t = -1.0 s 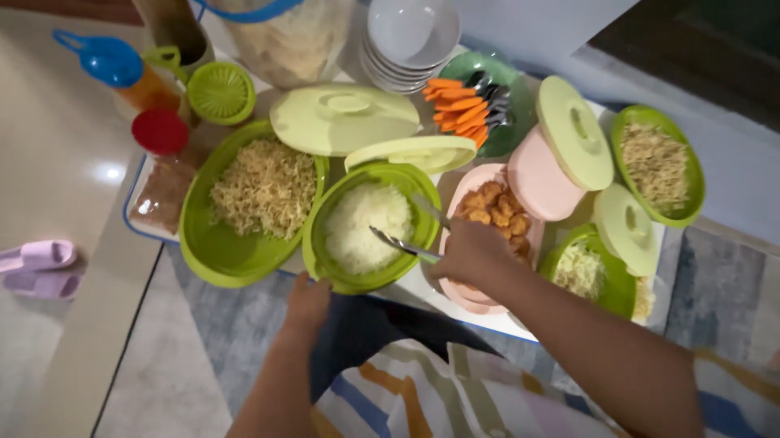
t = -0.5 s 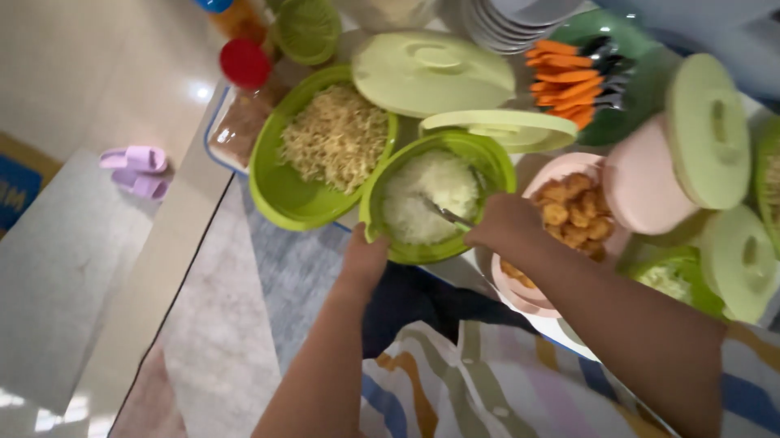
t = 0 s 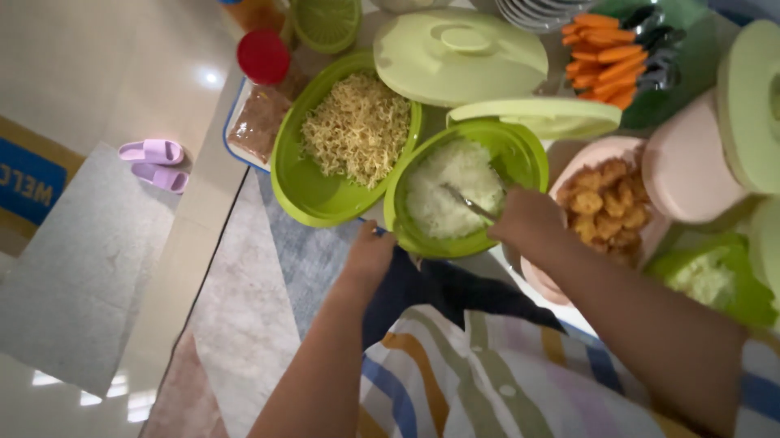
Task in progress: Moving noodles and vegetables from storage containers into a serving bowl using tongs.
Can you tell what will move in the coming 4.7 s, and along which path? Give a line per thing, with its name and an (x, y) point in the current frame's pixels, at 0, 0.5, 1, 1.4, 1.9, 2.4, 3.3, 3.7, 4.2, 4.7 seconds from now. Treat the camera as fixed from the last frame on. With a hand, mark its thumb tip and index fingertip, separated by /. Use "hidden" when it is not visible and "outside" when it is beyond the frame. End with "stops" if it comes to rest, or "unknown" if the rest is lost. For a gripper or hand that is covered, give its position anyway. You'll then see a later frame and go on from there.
metal tongs with green handle: (475, 207) (503, 209) (535, 229) (568, 249) (598, 275) (664, 291) (714, 292) (762, 313) outside outside
clump of white rice noodles: (456, 186) (450, 185) (473, 184) (508, 196) (542, 219) (623, 218) (713, 195) (773, 198) outside outside
left hand: (391, 234)/(376, 221) (392, 231)/(384, 218) (386, 226)/(383, 213) (383, 223)/(384, 213) (382, 225)/(383, 214) (382, 223)/(383, 210) (458, 211)/(461, 182) (433, 200)/(439, 171) (428, 191)/(434, 158) (396, 206)/(402, 175)
right hand: (492, 238)/(512, 216) (505, 241)/(523, 229) (533, 264)/(547, 254) (570, 290)/(583, 279) (593, 322)/(612, 295) (655, 346)/(675, 322) (700, 362)/(722, 334) (729, 388)/(756, 351) (749, 389)/outside (772, 398)/outside

